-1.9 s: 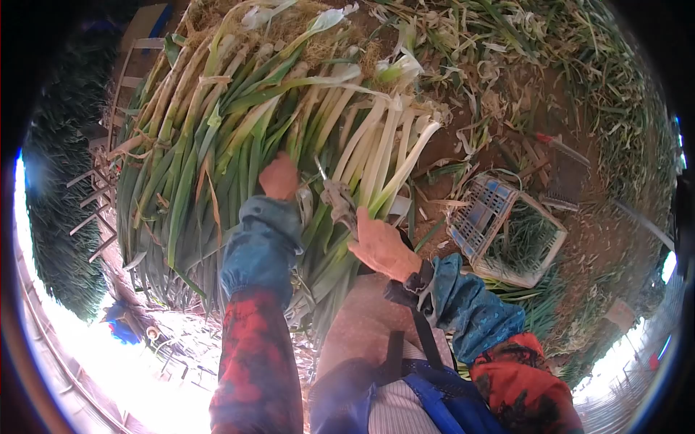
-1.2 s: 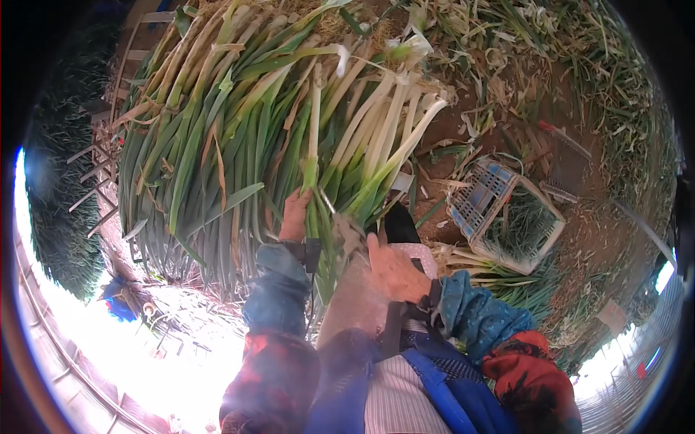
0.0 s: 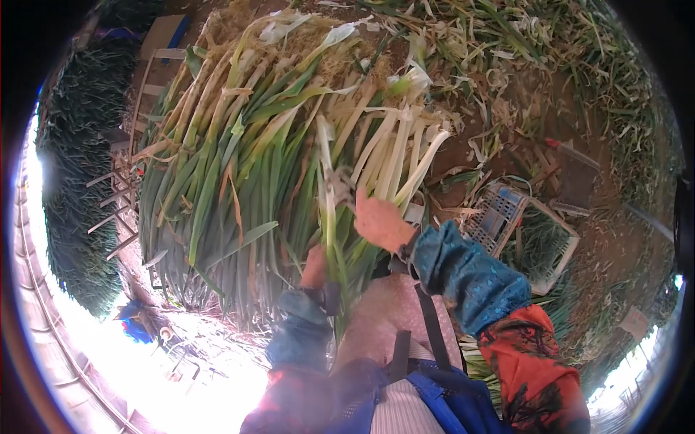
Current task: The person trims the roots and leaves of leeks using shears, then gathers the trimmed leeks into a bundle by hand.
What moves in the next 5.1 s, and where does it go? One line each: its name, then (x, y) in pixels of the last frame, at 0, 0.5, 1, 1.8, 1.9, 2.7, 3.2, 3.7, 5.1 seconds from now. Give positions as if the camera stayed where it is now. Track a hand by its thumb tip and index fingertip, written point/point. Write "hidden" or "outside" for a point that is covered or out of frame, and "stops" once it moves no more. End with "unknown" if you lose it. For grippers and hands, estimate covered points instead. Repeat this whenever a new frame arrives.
metal trimming tool (shears): (341, 187) (348, 206) (363, 192) (362, 186) (359, 209) (359, 205) (383, 186) (391, 177) hidden
single leek: (329, 217) (371, 211) hidden hidden hidden hidden hidden hidden hidden
single leek: hidden (314, 148) (324, 150) (335, 219) (337, 223) (344, 196) (374, 216) (371, 203) hidden
left hand: (331, 245)/(339, 248) (362, 239)/(353, 241) (320, 168)/(315, 165) (344, 262)/(334, 255) (349, 265)/(339, 258) (353, 227)/(346, 217) (375, 246)/(367, 235) (354, 214)/(338, 204) (352, 206)/(347, 194)
right hand: (362, 214)/(368, 194) (374, 231)/(377, 220) (375, 235)/(385, 206) (377, 226)/(384, 208) (380, 246)/(385, 224) (381, 232)/(386, 214) (396, 218)/(401, 204) (400, 210)/(410, 192) (416, 196)/(424, 190)

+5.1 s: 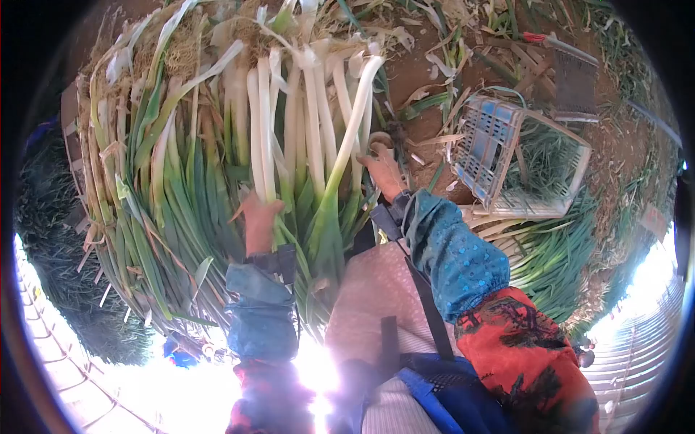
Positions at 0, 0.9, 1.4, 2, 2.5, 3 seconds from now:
single leek: (261, 184) (263, 175) (282, 166) hidden hidden hidden
left hand: (281, 204)/(273, 189) (286, 191)/(279, 181) (303, 175)/(294, 160) (314, 179)/(295, 165) (275, 169)/(281, 177) (284, 180)/(298, 174)
right hand: (362, 157)/(374, 143) (456, 63)/(482, 45) (360, 152)/(356, 151) (322, 175)/(320, 162) (315, 171)/(314, 154) (338, 179)/(333, 164)

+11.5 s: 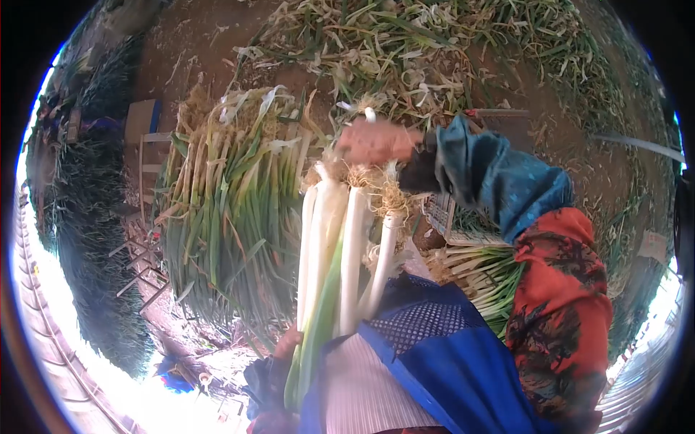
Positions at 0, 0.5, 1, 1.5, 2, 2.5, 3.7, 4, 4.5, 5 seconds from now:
bundle of trimmed leeks: hidden hidden (365, 321) (344, 266) (347, 241) (259, 173) (297, 237) (282, 240) (276, 240) (350, 210)
right hand: (344, 162)/(337, 151) (342, 123)/(345, 113) (365, 311)/(363, 307) (379, 272)/(371, 275) (376, 306)/(364, 267) (223, 251)/(226, 241) (287, 281)/(288, 258) (288, 284)/(291, 256) (309, 295)/(312, 275) (400, 325)/(409, 291)

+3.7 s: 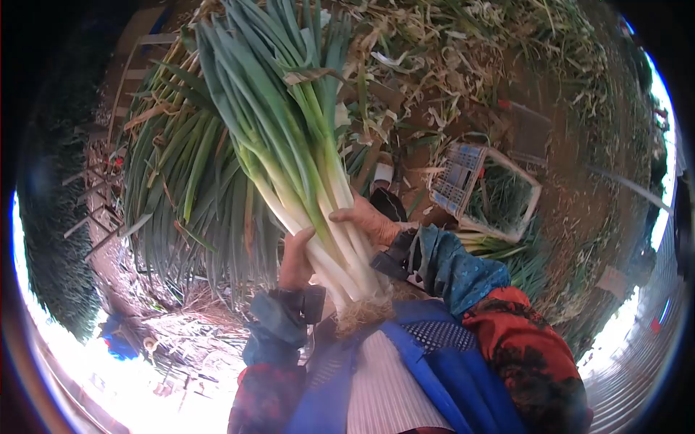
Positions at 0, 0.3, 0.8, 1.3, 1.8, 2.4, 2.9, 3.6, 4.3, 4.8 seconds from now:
metal trimming tool (shears): hidden hidden hidden hidden hidden (421, 173) (396, 166) (410, 164) (495, 175) (375, 183)
bundle of trimmed leeks: (302, 179) (286, 179) (286, 174) (416, 149) (503, 271) (502, 252) stops
leek with loose white skin: hidden (365, 165) (365, 165) (365, 165) (365, 165) (365, 165) (365, 165) (382, 155) (328, 162) (340, 144)
left hand: (311, 229)/(317, 214) (311, 230)/(316, 216) (310, 216)/(310, 210) (430, 271)/(439, 234) (503, 295)/(505, 270) (338, 203)/(334, 189) (393, 185)/(386, 174) (383, 171)/(376, 163) (346, 194)/(331, 174) (400, 213)/(395, 208)
right hand: (330, 217)/(326, 188) (327, 223)/(330, 186) (342, 246)/(342, 222) (486, 289)/(483, 251) (486, 297)/(487, 292) (420, 191)/(423, 187) (400, 188)/(405, 184) (413, 186)/(413, 185) (496, 200)/(496, 196) (413, 247)/(414, 232)

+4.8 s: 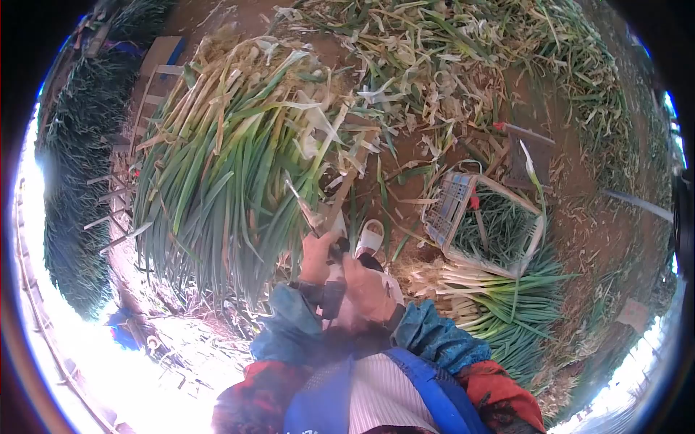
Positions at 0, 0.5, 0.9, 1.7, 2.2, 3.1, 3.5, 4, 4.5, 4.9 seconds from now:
metal trimming tool (shears): (308, 212) (271, 205) (270, 215) (338, 129) (333, 141) (325, 157) (302, 175) (325, 190) (295, 188) (296, 201)
single leek: hidden hidden hidden (291, 145) (304, 147) (297, 162) stops
single leek: hidden hidden hidden hidden hidden (272, 141) (275, 145) (271, 163) (270, 178) (282, 180)
left hand: (338, 242)/(336, 237) (291, 235)/(295, 223) (278, 232)/(285, 228) (284, 164)/(284, 161) (302, 166)/(295, 165) (270, 167)/(267, 155) (276, 166)/(276, 163) (274, 181)/(272, 171) (271, 198)/(263, 194) (285, 206)/(280, 204)
right hand: (345, 277)/(347, 261) (288, 252)/(296, 215) (291, 257)/(294, 226) (338, 154)/(349, 145) (340, 168)/(350, 156) (332, 184)/(341, 172) (310, 205)/(320, 188) (331, 220)/(342, 201) (306, 218)/(312, 198) (310, 231)/(318, 216)

